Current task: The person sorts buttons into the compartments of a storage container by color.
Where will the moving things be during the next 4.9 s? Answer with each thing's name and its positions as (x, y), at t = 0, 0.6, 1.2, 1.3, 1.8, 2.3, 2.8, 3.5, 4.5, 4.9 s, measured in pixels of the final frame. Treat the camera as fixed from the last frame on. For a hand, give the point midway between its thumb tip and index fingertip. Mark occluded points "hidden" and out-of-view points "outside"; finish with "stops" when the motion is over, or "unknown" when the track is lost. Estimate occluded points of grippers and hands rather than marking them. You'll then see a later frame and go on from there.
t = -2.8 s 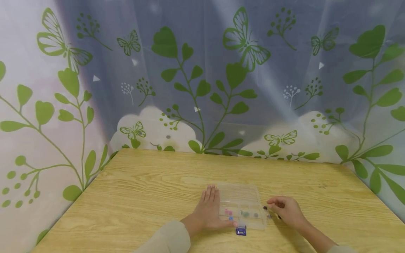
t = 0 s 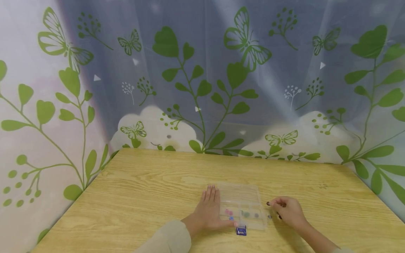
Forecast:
black button: (268, 203) (264, 203) (259, 206) (258, 206) (256, 208) (256, 212) stops
right hand: (267, 201) (264, 201) (260, 203) (259, 203) (257, 205) (256, 205) (256, 203) (270, 203) (278, 211) (278, 212)

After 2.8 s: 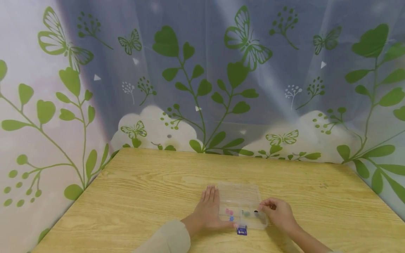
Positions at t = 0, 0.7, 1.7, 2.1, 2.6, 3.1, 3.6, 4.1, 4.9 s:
black button: (281, 217) (281, 217) (281, 217) (282, 217) (282, 216) (282, 215) (281, 214) (279, 212) (274, 205)
right hand: (257, 203) (270, 203) (278, 211) (279, 212) (279, 212) (281, 211) (281, 210) (278, 208) (273, 202)

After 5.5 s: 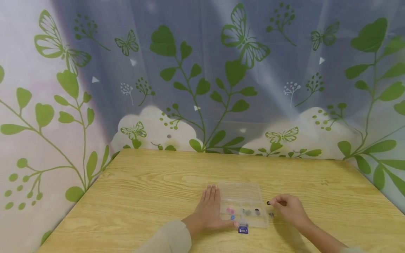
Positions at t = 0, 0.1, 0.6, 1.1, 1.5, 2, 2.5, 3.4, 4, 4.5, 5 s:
black button: (268, 203) (267, 203) (260, 204) (257, 205) (255, 208) stops
right hand: (268, 200) (266, 200) (260, 200) (257, 201) (257, 203) (258, 200) (265, 199) (269, 207) stops

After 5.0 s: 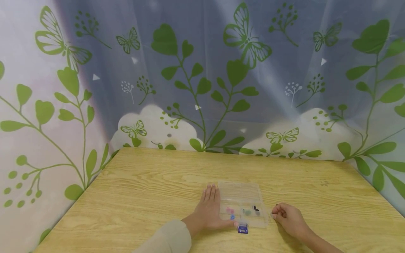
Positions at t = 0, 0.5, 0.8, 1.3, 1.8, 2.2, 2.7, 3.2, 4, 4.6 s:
gray button: (272, 214) (273, 213) (273, 212) (274, 210) (274, 209) (270, 208) (267, 209) (261, 210) (255, 213) (255, 219)
right hand: (268, 210) (270, 209) (272, 207) (273, 207) (271, 205) (268, 205) (265, 206) (260, 206) (253, 209) (253, 210)

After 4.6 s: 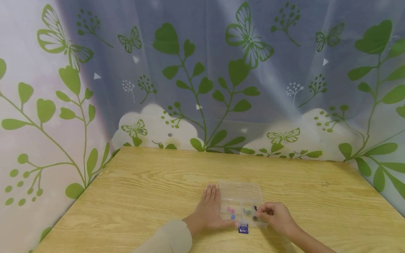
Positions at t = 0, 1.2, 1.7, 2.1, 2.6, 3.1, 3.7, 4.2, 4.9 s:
right hand: (253, 210) (267, 201) (273, 200) (275, 202) (278, 205) stops

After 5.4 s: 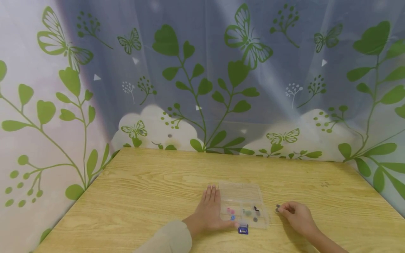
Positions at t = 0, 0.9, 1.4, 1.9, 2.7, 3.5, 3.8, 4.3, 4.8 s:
gray button: (277, 209) (274, 209) (269, 208) (266, 210) (259, 215) (257, 218) (256, 219) (256, 224) (256, 224)
right hand: (276, 207) (272, 205) (269, 205) (266, 207) (259, 212) (255, 215) (254, 215) (260, 208) (265, 205)

